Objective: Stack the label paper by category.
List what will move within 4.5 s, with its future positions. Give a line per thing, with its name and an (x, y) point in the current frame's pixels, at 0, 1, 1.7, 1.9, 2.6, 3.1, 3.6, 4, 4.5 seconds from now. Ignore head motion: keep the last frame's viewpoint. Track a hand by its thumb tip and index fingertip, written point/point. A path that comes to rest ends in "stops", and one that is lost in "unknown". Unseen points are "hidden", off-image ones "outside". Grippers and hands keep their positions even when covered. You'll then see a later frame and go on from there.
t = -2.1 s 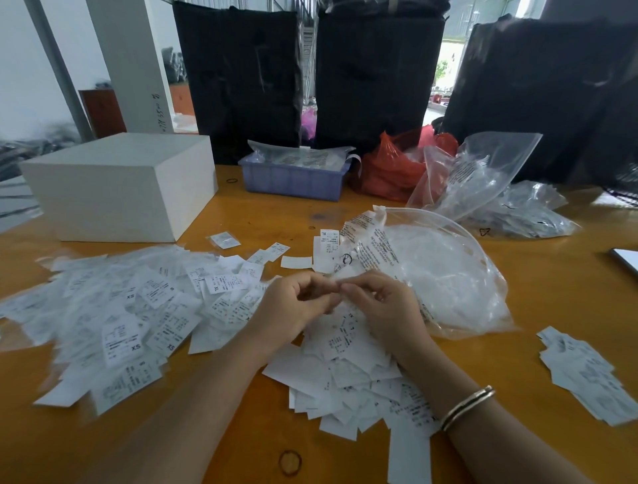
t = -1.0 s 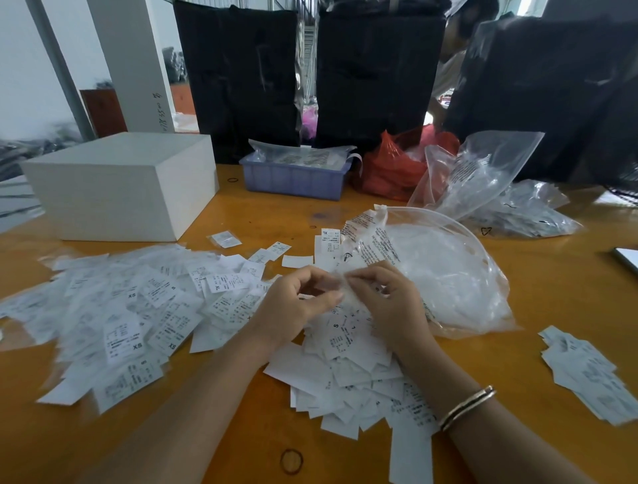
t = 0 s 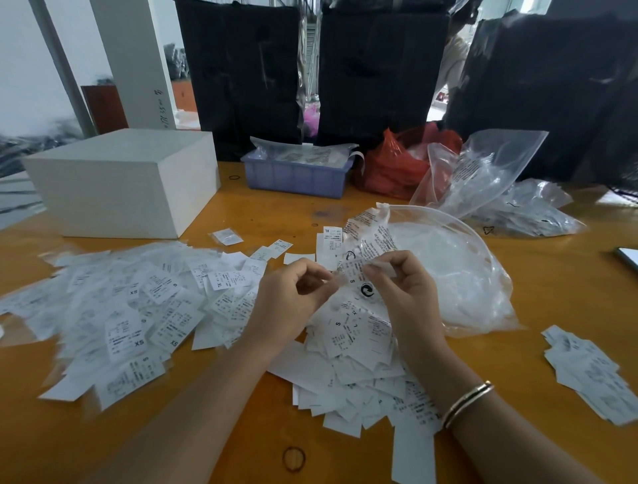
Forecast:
small clear plastic sleeve: (349, 274) (347, 280) (298, 285) (283, 283) hidden hidden hidden hidden hidden
white printed label: (367, 267) (354, 277) (299, 286) (283, 283) hidden hidden hidden hidden hidden
small clear plastic sleeve: hidden hidden hidden hidden hidden (338, 285) (319, 264) (331, 268) (343, 272)
white printed label: hidden hidden hidden hidden hidden hidden (347, 330) (360, 271) (371, 257)
left hand: (344, 280)/(336, 276) (330, 274)/(339, 273) (300, 262)/(300, 263) (289, 274)/(287, 261) (303, 278)/(306, 270) (353, 298)/(355, 271) (309, 261)/(310, 262) (323, 270)/(323, 265) (337, 284)/(333, 276)
right hand: (362, 265)/(369, 263) (362, 271)/(349, 259) (417, 256)/(413, 240) (417, 279)/(415, 262) (420, 262)/(414, 272) (339, 282)/(335, 287) (328, 342)/(328, 326) (356, 273)/(368, 274) (374, 262)/(380, 256)

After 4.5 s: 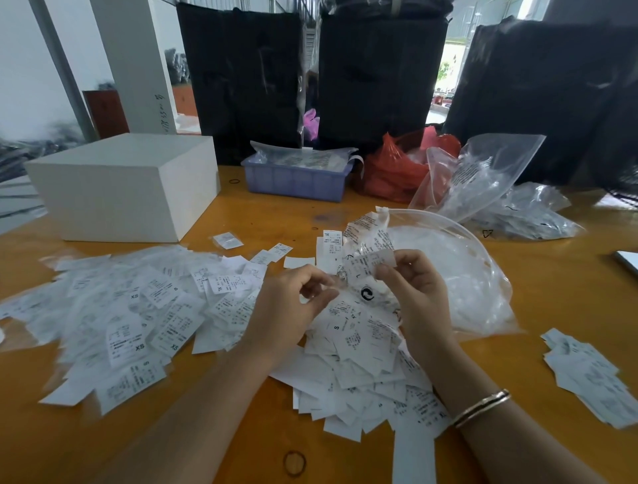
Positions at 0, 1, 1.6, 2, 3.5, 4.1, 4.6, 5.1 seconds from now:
white printed label: (371, 260) (371, 260) (364, 266) (347, 283) hidden hidden hidden hidden
small clear plastic sleeve: hidden hidden hidden hidden (394, 266) (326, 276) (328, 271) (331, 280)
white printed label: hidden hidden hidden hidden hidden (378, 332) (386, 301) hidden
left hand: (337, 288)/(333, 280) (344, 284)/(336, 281) (340, 286)/(335, 282) (343, 287)/(341, 283) (334, 277)/(337, 264) (318, 268)/(320, 265) (314, 265)/(324, 261) (321, 272)/(329, 274)
right hand: (374, 266)/(380, 260) (376, 265)/(377, 261) (371, 267)/(371, 265) (355, 279)/(342, 263) (398, 257)/(394, 260) (354, 344)/(346, 318) (393, 265)/(375, 283) (381, 281)/(367, 260)

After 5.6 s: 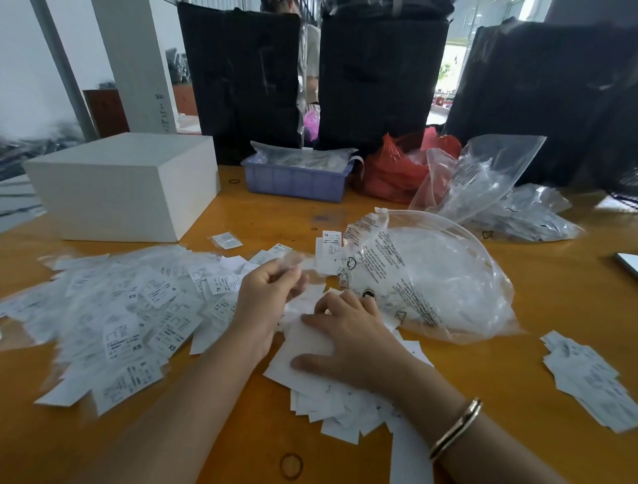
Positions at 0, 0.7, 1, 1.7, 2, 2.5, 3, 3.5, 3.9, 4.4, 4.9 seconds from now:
small clear plastic sleeve: (301, 262) (305, 260) (309, 262) (315, 266) (316, 266) (321, 279) (331, 287) (277, 278) hidden hidden hidden
white printed label: (311, 339) (352, 274) (355, 266) (343, 275) (352, 270) (334, 288) (334, 288) (278, 278) hidden hidden hidden
small clear plastic sleeve: hidden hidden hidden hidden hidden hidden hidden hidden hidden (433, 274) (341, 280)
left hand: (297, 266)/(302, 252) (302, 266)/(304, 254) (306, 267)/(303, 251) (308, 269)/(308, 254) (309, 269)/(311, 254) (313, 270)/(313, 255) (326, 278)/(328, 268) (280, 273)/(273, 243) (289, 283)/(284, 253) (318, 290)/(326, 276) (336, 277)/(339, 279)
right hand: (288, 352)/(295, 307) (362, 282)/(349, 274) (357, 276)/(360, 251) (354, 280)/(348, 270) (363, 275)/(359, 264) (347, 286)/(338, 273) (352, 282)/(352, 273) (415, 273)/(416, 254) (423, 281)/(415, 264) (422, 261)/(419, 261) (351, 276)/(340, 272)

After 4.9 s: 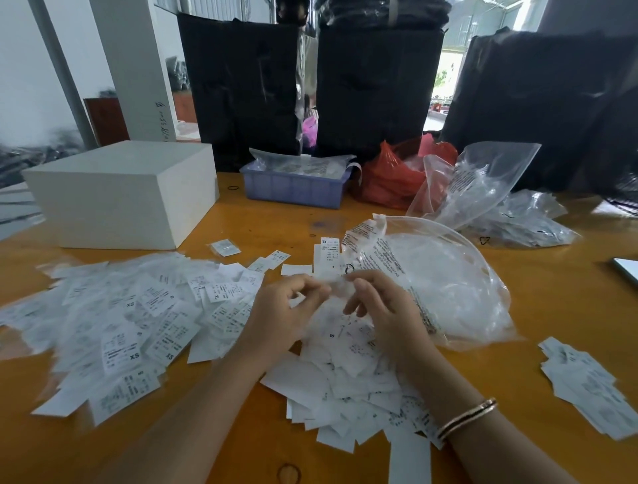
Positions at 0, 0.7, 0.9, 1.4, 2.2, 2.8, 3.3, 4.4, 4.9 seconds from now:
small clear plastic sleeve: (339, 287) (314, 279) (319, 278) (321, 282) (335, 279) stops
white printed label: hidden (343, 305) (358, 286) (349, 290) (365, 268) (372, 269) (369, 271) (381, 264) (380, 264)
left hand: (334, 285)/(336, 287) (307, 271)/(310, 272) (313, 271)/(312, 276) (313, 280)/(310, 254) (321, 278)/(329, 283) (320, 276)/(326, 286) (321, 275)/(327, 282) (322, 276)/(326, 278) (324, 278)/(332, 279)
right hand: (349, 283)/(338, 280) (327, 303)/(334, 306) (357, 284)/(362, 291) (332, 291)/(325, 283) (369, 277)/(378, 247) (374, 273)/(371, 273) (371, 276)/(368, 275) (385, 267)/(379, 266) (383, 265)/(380, 266)

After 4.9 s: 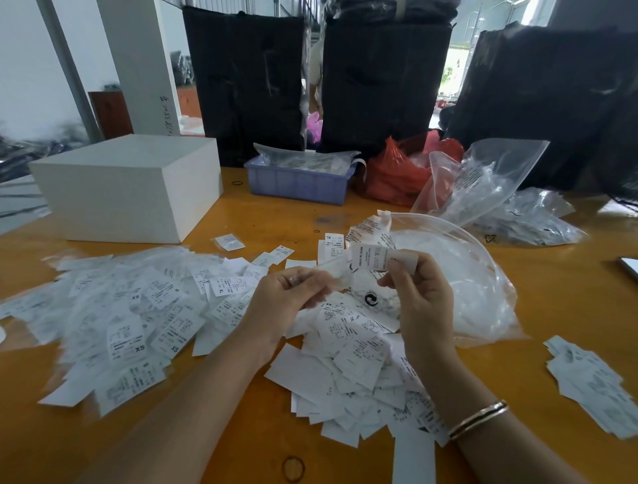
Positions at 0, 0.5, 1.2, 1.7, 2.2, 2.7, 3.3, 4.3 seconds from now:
small clear plastic sleeve: (340, 271) (340, 271) (332, 262) (337, 267) (340, 270) (340, 271) (341, 276) (330, 281)
white printed label: (386, 259) (378, 265) (391, 255) (375, 264) (383, 257) (382, 258) (367, 276) (347, 285)
left hand: (329, 272)/(337, 275) (326, 267)/(339, 274) (318, 264)/(328, 271) (327, 267)/(339, 273) (330, 272)/(342, 279) (331, 273)/(344, 279) stops
right hand: (389, 261)/(386, 261) (378, 267)/(375, 264) (400, 260)/(393, 257) (381, 265)/(377, 266) (390, 260)/(390, 259) (387, 261)/(386, 259) (380, 275)/(367, 263) (351, 284)/(349, 279)

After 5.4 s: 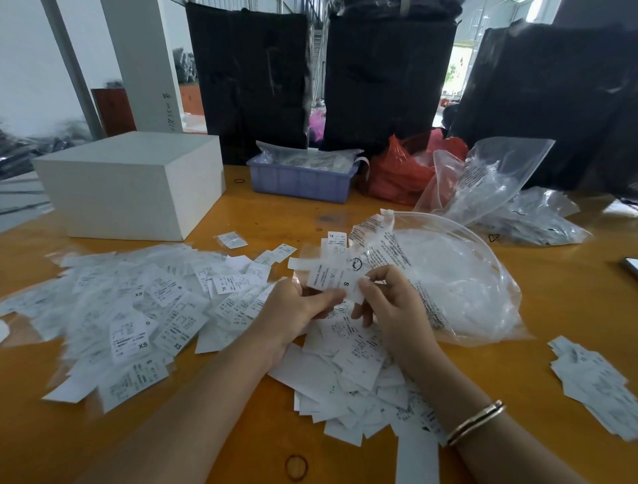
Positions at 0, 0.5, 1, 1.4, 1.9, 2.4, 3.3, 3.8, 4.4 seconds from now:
small clear plastic sleeve: hidden hidden hidden hidden hidden hidden hidden (403, 264) (346, 290)
left hand: (345, 289)/(340, 283) (346, 291)/(339, 285) (352, 296)/(347, 286) (349, 293)/(345, 285) (337, 284)/(334, 277) (334, 285)/(331, 272) (299, 284)/(294, 257) (340, 287)/(337, 258) (342, 288)/(349, 285)
right hand: (358, 280)/(359, 286) (348, 289)/(351, 286) (355, 283)/(352, 282) (351, 288)/(353, 281) (369, 276)/(359, 276) (360, 278)/(342, 278) (422, 274)/(418, 278) (399, 264)/(395, 263) (349, 286)/(343, 285)

